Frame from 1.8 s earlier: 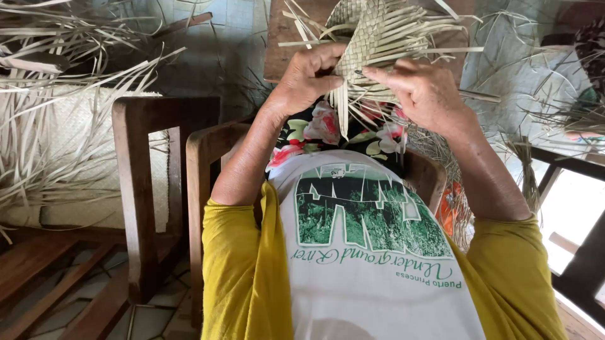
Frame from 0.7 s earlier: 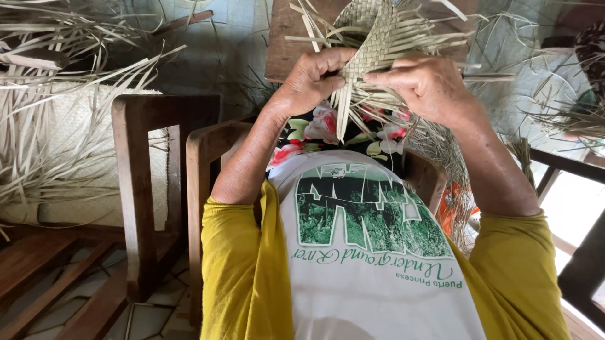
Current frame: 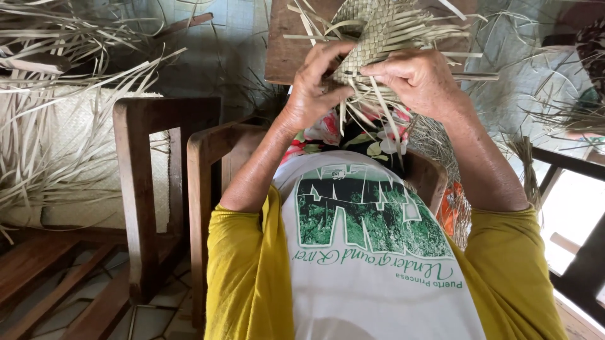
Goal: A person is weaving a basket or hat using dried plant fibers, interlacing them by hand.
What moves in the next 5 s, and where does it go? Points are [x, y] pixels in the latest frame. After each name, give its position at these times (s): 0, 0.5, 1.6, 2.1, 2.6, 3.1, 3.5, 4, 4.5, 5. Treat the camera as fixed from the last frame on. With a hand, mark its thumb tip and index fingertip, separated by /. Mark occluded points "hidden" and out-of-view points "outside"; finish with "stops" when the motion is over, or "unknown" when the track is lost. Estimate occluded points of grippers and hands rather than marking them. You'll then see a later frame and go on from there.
thin metal weaving tool: [458, 76] [458, 76] [452, 83] [451, 82] [450, 79] [450, 78] [454, 79] [457, 81] [468, 90] [472, 99]
left hand: [357, 89]/[352, 44] [340, 84]/[352, 59] [333, 62]/[334, 57] [348, 74]/[345, 76] [345, 67]/[342, 71] [348, 70]/[345, 66] [356, 68]/[352, 66] [349, 67]/[349, 60] [347, 54]/[348, 67] [360, 80]/[357, 55]
right hand: [374, 75]/[366, 70] [376, 75]/[364, 70] [369, 72]/[359, 68] [370, 72]/[360, 67] [373, 71]/[367, 68] [368, 71]/[363, 65] [373, 73]/[365, 66] [381, 70]/[367, 64] [397, 75]/[364, 66] [414, 72]/[384, 61]

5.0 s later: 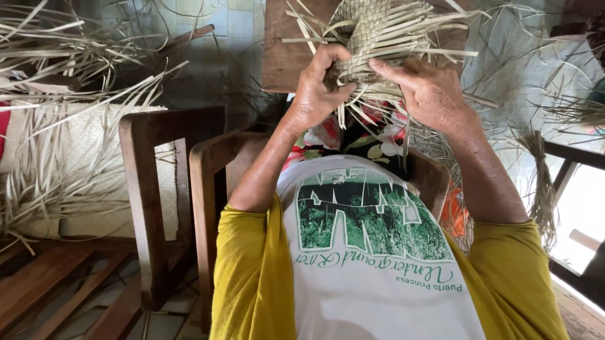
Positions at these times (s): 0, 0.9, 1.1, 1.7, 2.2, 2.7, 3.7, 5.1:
thin metal weaving tool: [468, 96] [495, 109] [492, 106] [484, 99] [476, 93] [477, 95] [456, 90] [450, 88]
left hand: [352, 83]/[347, 59] [336, 59]/[349, 52] [342, 67]/[346, 60] [352, 72]/[350, 63] [348, 73]/[347, 63] [346, 72]/[344, 61] [340, 94]/[345, 87] [344, 89]/[340, 93]
right hand: [408, 72]/[376, 63] [434, 73]/[407, 58] [431, 74]/[411, 63] [399, 93]/[378, 70] [398, 85]/[372, 77] [397, 98]/[370, 77] [375, 89]/[365, 84] [373, 88]/[364, 86]

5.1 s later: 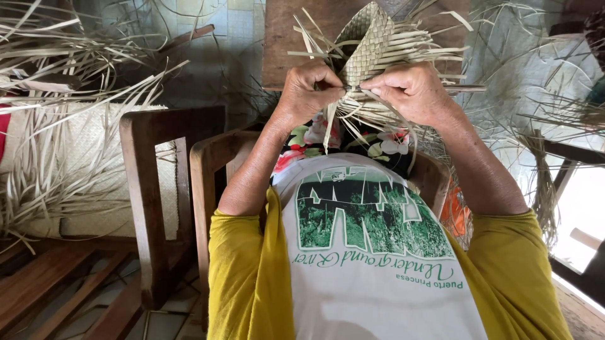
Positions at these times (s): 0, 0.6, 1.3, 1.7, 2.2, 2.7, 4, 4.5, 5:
partly woven straw basket: [368, 53] [366, 52] [363, 55] [360, 55] [362, 54] [358, 53] [358, 52] [361, 43] [348, 10]
thin metal weaving tool: [450, 88] [451, 88] [474, 105] [491, 101] [499, 112] [452, 114] [404, 54] [429, 47] [459, 39]
left hand: [344, 89]/[341, 93] [335, 65]/[335, 65] [349, 74]/[318, 87] [355, 87]/[321, 91] [352, 86]/[326, 93] [353, 63]/[324, 84] [275, 41]/[278, 18] [321, 23]/outside [343, 48]/[340, 62]
right hand: [374, 88]/[365, 85] [374, 87]/[362, 82] [402, 95]/[376, 76] [424, 80]/[393, 72] [426, 72]/[405, 65] [368, 90]/[381, 80] [401, 60]/[403, 38] [417, 38]/[408, 52] [444, 29]/[451, 9]

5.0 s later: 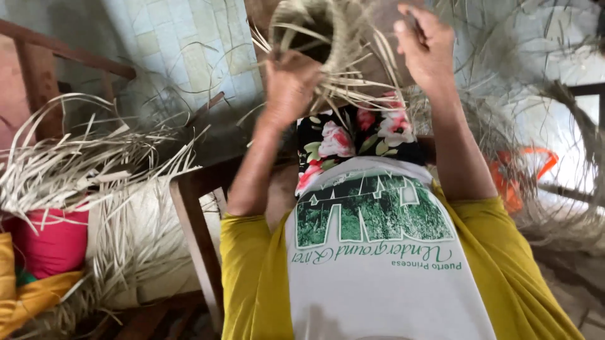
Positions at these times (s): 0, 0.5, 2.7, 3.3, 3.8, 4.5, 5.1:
partly woven straw basket: [317, 40] [316, 33] [329, 57] [345, 70] [338, 80] [343, 78] [344, 75]
thin metal weaving tool: [416, 26] [455, 70] hidden [449, 82] [455, 81] [450, 79] [447, 85]
left hand: [323, 69]/[323, 80] [304, 74]/[314, 72] [320, 49]/[321, 51] [332, 82]/[323, 100] [329, 94]/[338, 91] [330, 93]/[333, 100] [333, 95]/[331, 102]
right hand: [399, 24]/[400, 7] [438, 69]/[428, 65] [474, 117]/[456, 116] [365, 63]/[357, 53] [374, 82]/[360, 78] [379, 90]/[360, 88] [367, 97]/[354, 89]

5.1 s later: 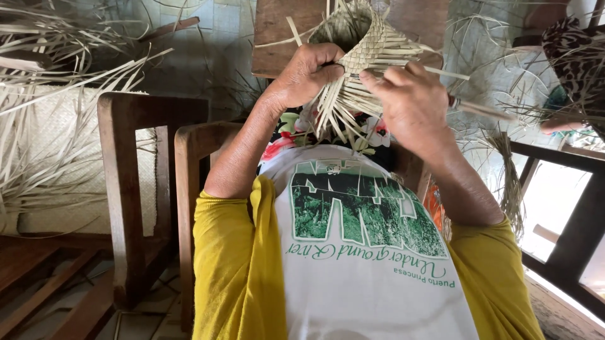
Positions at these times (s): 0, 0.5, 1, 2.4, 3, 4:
thin metal weaving tool: [458, 103] [448, 87] [444, 85] stops
left hand: [343, 68]/[339, 74] [346, 74]/[354, 72] [345, 74]/[343, 36] [341, 55]/[338, 51] [344, 66]/[338, 67] [329, 43]/[330, 43]
right hand: [375, 85]/[366, 71] [371, 76]/[364, 73] [364, 72]/[361, 65] [359, 75]/[356, 68] [363, 71]/[361, 67] [366, 71]/[358, 65]

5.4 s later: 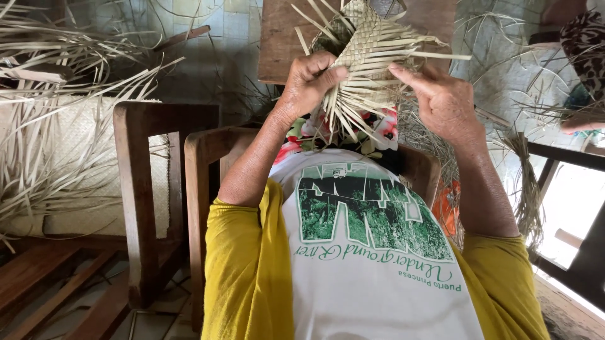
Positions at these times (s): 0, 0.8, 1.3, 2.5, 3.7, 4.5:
thin metal weaving tool: [480, 112] [472, 108] [468, 97] [450, 87] [445, 91] [445, 93]
left hand: [346, 69]/[324, 85] [346, 83]/[355, 72] [343, 72]/[326, 86] [343, 75]/[350, 73] [347, 80]/[340, 83] [352, 81]/[345, 80]
right hand: [423, 78]/[396, 67] [384, 83]/[359, 73] [386, 81]/[366, 78] [369, 83]/[362, 79] stops

